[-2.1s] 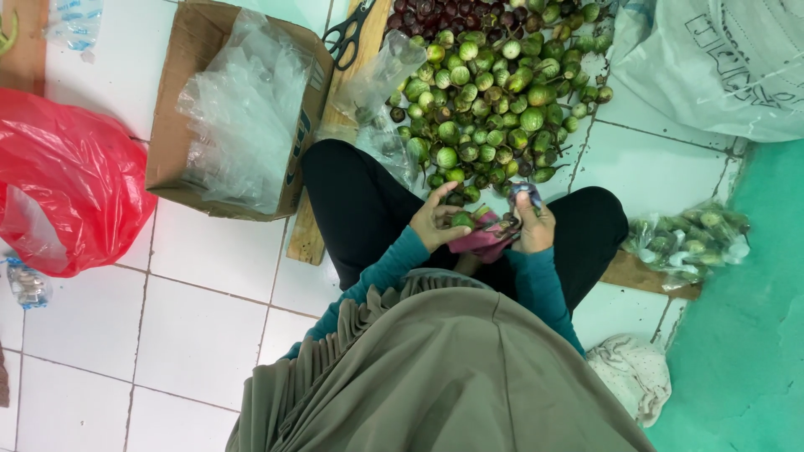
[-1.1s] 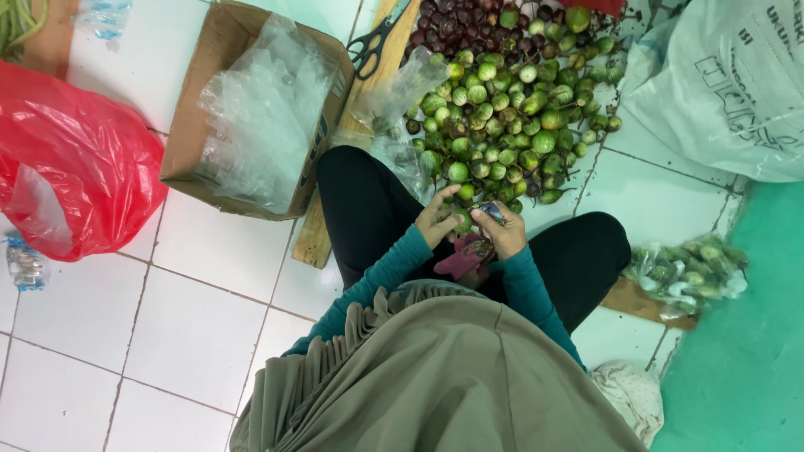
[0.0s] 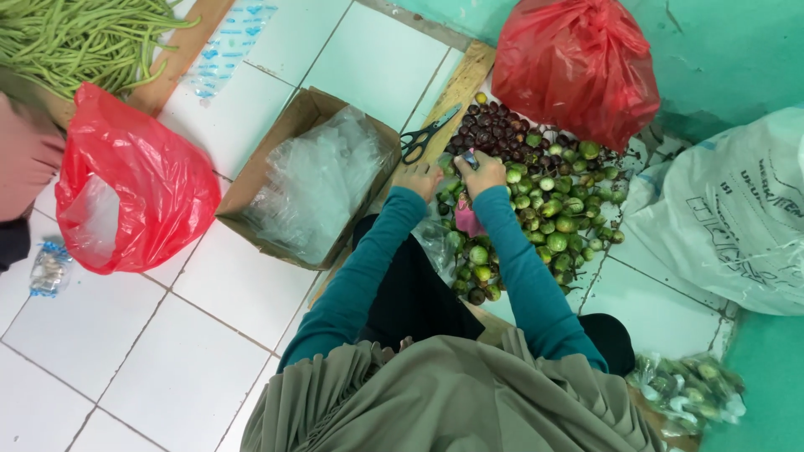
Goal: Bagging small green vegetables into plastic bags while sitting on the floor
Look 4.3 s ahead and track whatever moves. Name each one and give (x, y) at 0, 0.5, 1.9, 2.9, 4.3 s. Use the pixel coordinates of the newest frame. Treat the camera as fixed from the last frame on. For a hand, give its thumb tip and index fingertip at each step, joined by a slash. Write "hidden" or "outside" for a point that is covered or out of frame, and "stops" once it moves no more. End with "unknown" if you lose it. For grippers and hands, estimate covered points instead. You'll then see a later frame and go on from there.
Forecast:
pink patterned cloth: (467, 211) (447, 216) (520, 337) (515, 268) (518, 293)
small round green eggplant: hidden hidden hidden (490, 262) (509, 281)
clear plastic bag: (438, 188) (414, 204) (420, 183) stops
left hand: (444, 178)/(436, 173) (402, 173)/(395, 174) (440, 203)/(442, 188) (498, 271)/(503, 239) (523, 297)/(525, 257)
right hand: (454, 158)/(467, 159) (414, 168)/(429, 161) (522, 311)/(520, 306) (520, 267)/(527, 253) (528, 278)/(524, 280)

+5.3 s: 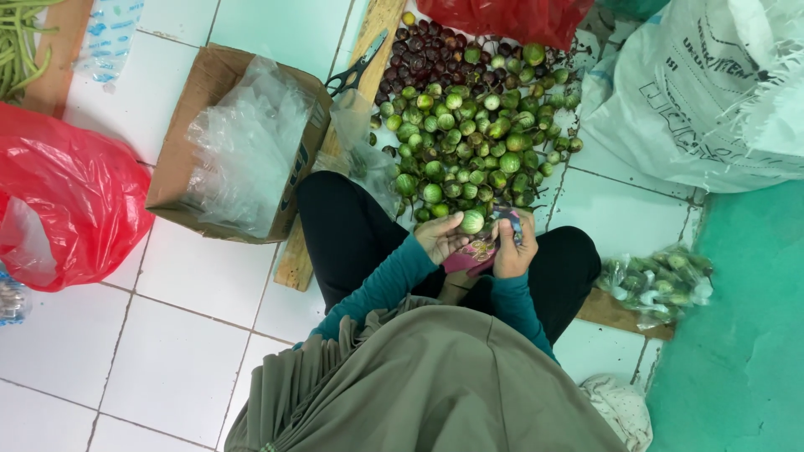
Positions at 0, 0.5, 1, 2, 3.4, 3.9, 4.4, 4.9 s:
small round green eggplant: (471, 222) (471, 226) (470, 226) (470, 226) (466, 231) (462, 232) (461, 220) (456, 212)
left hand: (462, 217)/(467, 218) (469, 219)/(469, 219) (469, 225)/(474, 222) (468, 229)/(471, 208) (464, 224)/(467, 216) (463, 223)/(465, 226) (457, 214)/(463, 206) (451, 207)/(458, 196)
right hand: (504, 218)/(495, 233) (487, 209)/(487, 226) (478, 226)/(478, 219) (510, 221)/(500, 230) (475, 215)/(478, 222) (469, 229)/(474, 219) (487, 222)/(491, 208) (473, 232)/(476, 222)

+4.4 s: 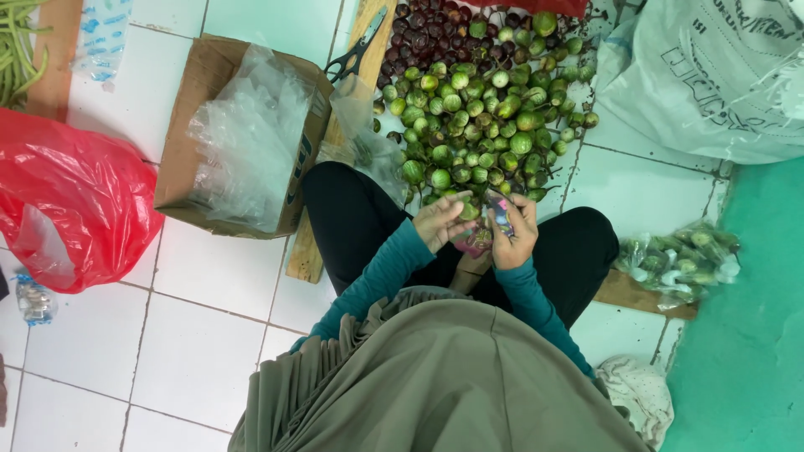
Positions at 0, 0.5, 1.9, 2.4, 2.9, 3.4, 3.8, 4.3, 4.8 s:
pink patterned cloth: (484, 234) (474, 243) (511, 218) (483, 235) (456, 246) (450, 243) (458, 243) stops
small round green eggplant: (467, 208) (462, 201) (455, 204) (455, 213) (453, 221) (442, 217) (433, 214) (390, 146) hidden
left hand: (463, 203)/(470, 194) (456, 196)/(463, 184) (460, 205)/(455, 188) (464, 217)/(454, 195) (463, 225)/(455, 207) (457, 220)/(452, 206) (440, 222)/(428, 199) (387, 153)/(373, 133) (356, 111)/(347, 104)
right hand: (495, 210)/(498, 196) (480, 222)/(483, 211) (483, 214)/(468, 196) (499, 213)/(489, 197) (461, 199)/(464, 179) (453, 206)/(462, 181) (454, 213)/(471, 193) (405, 134)/(405, 146) (359, 89)/(370, 87)

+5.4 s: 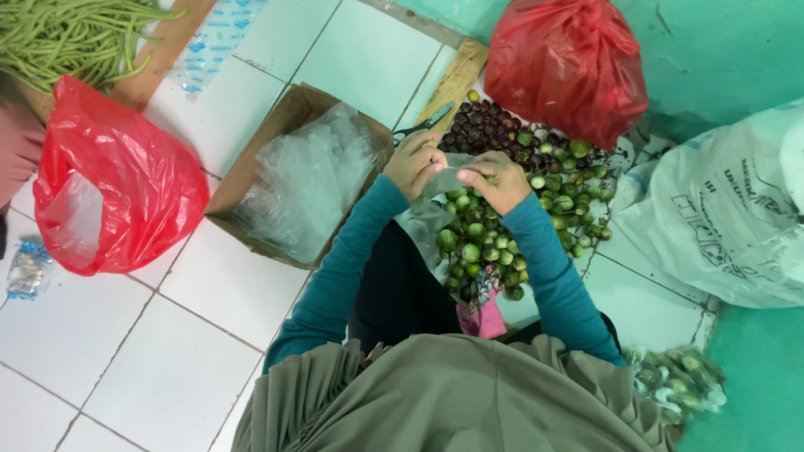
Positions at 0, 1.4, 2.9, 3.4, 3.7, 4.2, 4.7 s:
clear plastic bag: (447, 180) (599, 228) (528, 259) (509, 270) (507, 283) (512, 260) (523, 274)
left hand: (444, 163)/(440, 166) (545, 282)/(545, 242) (499, 275)/(494, 279) (503, 277)/(503, 259) (499, 277)/(502, 253) (507, 284)/(502, 251) (507, 270)/(512, 264)
right hand: (461, 167)/(464, 173) (578, 255)/(585, 232) (511, 274)/(515, 278) (502, 262)/(511, 270) (511, 271)/(516, 276) (519, 265)/(518, 285) (512, 268)/(524, 270)

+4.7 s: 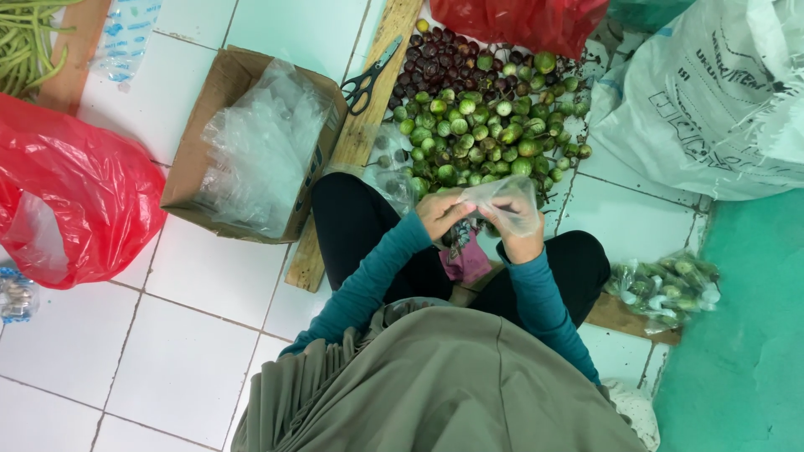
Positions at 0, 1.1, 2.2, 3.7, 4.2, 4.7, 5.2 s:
clear plastic bag: (490, 207) (484, 193) (468, 193) (460, 245) (453, 244) (449, 241) (455, 249)
left hand: (473, 206)/(479, 199) (468, 185)/(460, 183) (447, 178)/(436, 179) (464, 266)/(458, 274) (458, 262)/(453, 269) (455, 256)/(452, 261) (460, 253)/(456, 265)
right hand: (474, 203)/(488, 202) (501, 194)/(529, 172) (488, 210)/(503, 167) (474, 217)/(476, 199) (486, 224)/(492, 198) (485, 224)/(497, 187) (498, 203)/(501, 203)

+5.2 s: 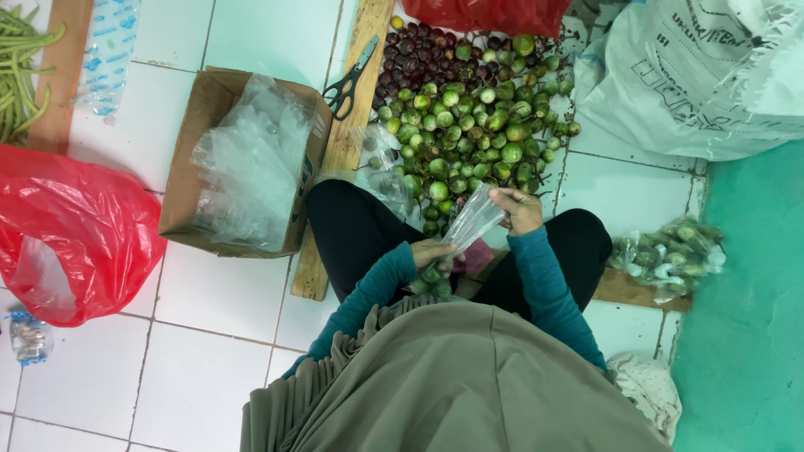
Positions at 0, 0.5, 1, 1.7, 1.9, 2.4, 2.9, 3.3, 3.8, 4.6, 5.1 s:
clear plastic bag: (452, 241) (437, 274) (451, 245) (431, 230) (441, 241) (457, 247) (427, 272) (456, 248) (432, 266) (438, 226) (439, 226)
left hand: (458, 245)/(456, 258) (461, 253)/(462, 261) (460, 243)/(454, 258) (439, 227)/(438, 243) (448, 239)/(446, 254) (466, 250)/(455, 266) (457, 247)/(452, 259) (461, 245)/(458, 253) (459, 248)/(446, 270) (439, 210)/(444, 193) (439, 213)/(434, 207)
right hand: (490, 190)/(493, 189) (456, 245)/(447, 236) (499, 179)/(517, 176) (479, 245)/(488, 243) (458, 231)/(448, 216) (487, 201)/(508, 198) (457, 240)/(444, 222) (516, 195)/(537, 200) (453, 268)/(456, 266) (441, 207)/(440, 209) (441, 215)/(443, 210)

